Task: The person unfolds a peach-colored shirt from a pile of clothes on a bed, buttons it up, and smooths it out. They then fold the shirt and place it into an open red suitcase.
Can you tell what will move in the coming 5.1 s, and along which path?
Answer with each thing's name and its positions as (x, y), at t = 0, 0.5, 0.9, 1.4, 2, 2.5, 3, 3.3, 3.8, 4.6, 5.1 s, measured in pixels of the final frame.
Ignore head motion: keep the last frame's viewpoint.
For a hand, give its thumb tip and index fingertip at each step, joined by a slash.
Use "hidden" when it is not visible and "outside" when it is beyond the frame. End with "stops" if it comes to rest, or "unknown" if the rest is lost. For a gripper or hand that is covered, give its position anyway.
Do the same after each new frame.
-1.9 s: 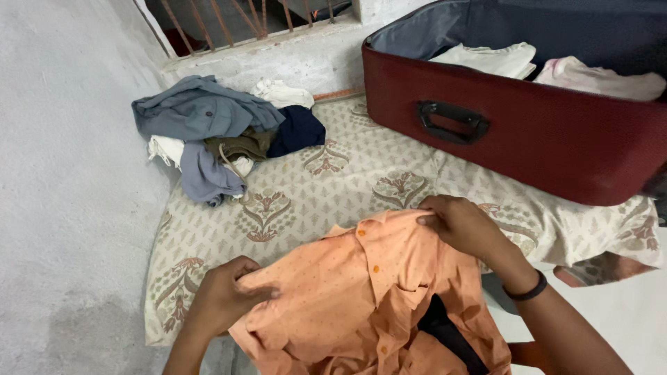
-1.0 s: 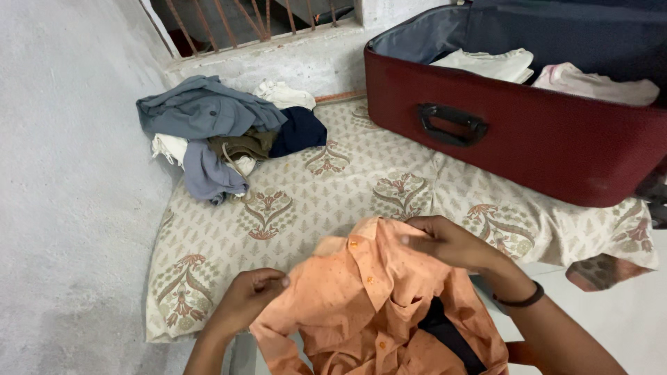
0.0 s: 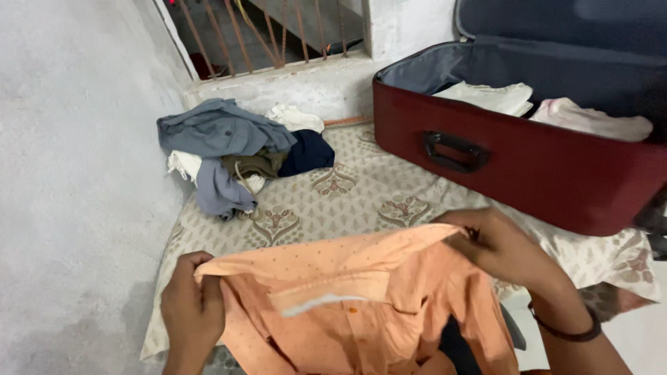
peach button-up shirt: (360, 333) (367, 312) (360, 292) (358, 235) (370, 262) (352, 250) stops
left hand: (211, 268)/(210, 260) (222, 251)/(225, 230) (191, 214)/(184, 186) (157, 221)/(75, 215) (224, 171)/(175, 160) (291, 228)/(285, 210) (314, 294)/(300, 259) (336, 302)/(324, 282) (346, 283)/(350, 277) (359, 290)/(360, 284) (363, 285)/(362, 287)
right hand: (449, 239)/(438, 231) (441, 188)/(432, 171) (473, 155)/(464, 114) (505, 153)/(548, 93) (393, 131)/(414, 87) (382, 218)/(372, 193) (391, 281)/(385, 241) (372, 299)/(372, 276) (364, 282)/(371, 279) (368, 286)/(377, 283) (375, 280)/(383, 286)

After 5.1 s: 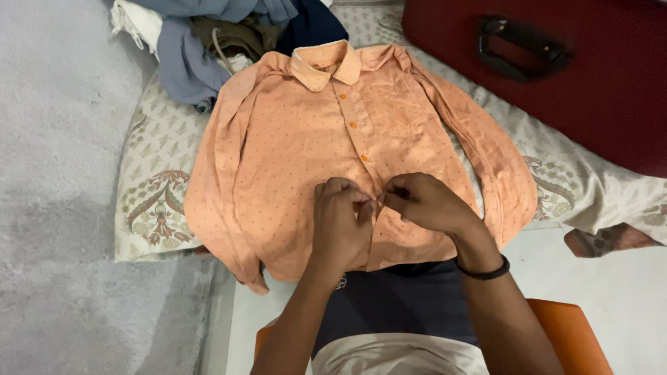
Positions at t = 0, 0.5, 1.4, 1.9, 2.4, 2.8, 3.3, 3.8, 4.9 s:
left hand: (370, 205)/(368, 206) (366, 203)/(366, 203) (365, 203)/(366, 203) (370, 200)/(364, 203) (364, 201)/(364, 200) (363, 200)/(364, 199) (367, 196)/(364, 202) (364, 196)/(362, 198) (357, 223)/(369, 202)
right hand: (384, 199)/(391, 208) (379, 200)/(381, 208) (383, 202)/(380, 204) (385, 206)/(379, 202) (380, 207)/(379, 200) (374, 207)/(379, 202) (375, 204)/(378, 206) (377, 197)/(381, 203) (374, 216)/(373, 201)

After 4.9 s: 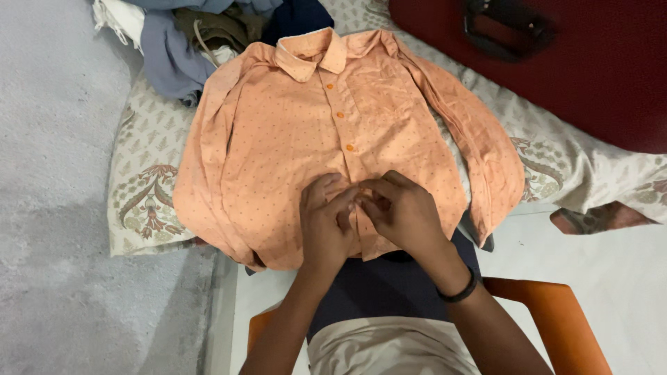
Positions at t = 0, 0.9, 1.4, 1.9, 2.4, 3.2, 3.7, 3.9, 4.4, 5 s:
left hand: (347, 209)/(358, 188) (359, 233)/(357, 224) (369, 224)/(364, 225) (366, 237)/(362, 238) (364, 242)/(358, 242) (362, 247)/(360, 244) (365, 238)/(362, 244) (363, 238)/(362, 244) (359, 239)/(363, 243) (356, 241)/(355, 241)
right hand: (364, 201)/(363, 186) (373, 235)/(379, 229) (378, 235)/(378, 221) (377, 240)/(377, 231) (376, 244)/(374, 241) (373, 248)/(370, 243) (367, 249)/(369, 242) (366, 250)/(368, 244) (368, 246)/(365, 247) (373, 243)/(370, 250)

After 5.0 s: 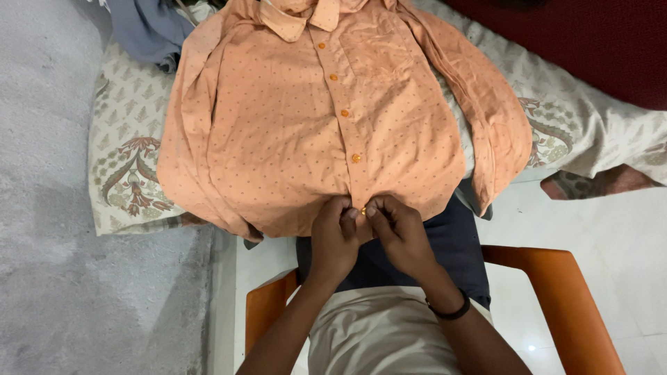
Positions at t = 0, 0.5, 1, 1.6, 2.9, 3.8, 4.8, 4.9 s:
peach button-up shirt: (343, 115) (343, 113) (342, 113) (343, 109) (340, 113) (324, 93) stops
left hand: (352, 209)/(351, 209) (363, 214)/(355, 206) (339, 232)/(333, 218) (330, 240)/(332, 223) (302, 48)/(302, 42) (309, 52)/(293, 13) (273, 30)/(268, 18) (269, 18)/(261, 11)
right hand: (370, 210)/(367, 218) (368, 209)/(369, 206) (366, 215)/(363, 205) (374, 230)/(369, 222) (364, 66)/(345, 46) outside (339, 1)/outside (339, 7)/outside

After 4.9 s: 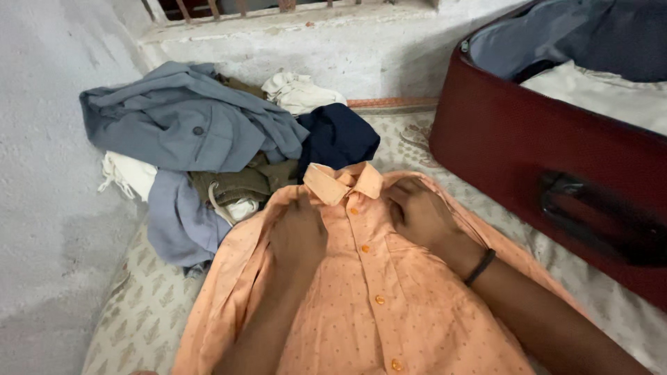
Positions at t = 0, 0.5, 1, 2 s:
peach button-up shirt: (377, 301) (372, 293) (372, 295) (365, 257)
navy blue garment: (340, 135) (340, 135) (340, 135) (327, 120)
left hand: (315, 211)/(307, 202) (313, 173)/(301, 180) (314, 166)/(300, 153) (323, 177)/(315, 169)
right hand: (393, 206)/(383, 191) (370, 171)/(373, 157) (354, 170)/(368, 149) (325, 157)/(325, 143)

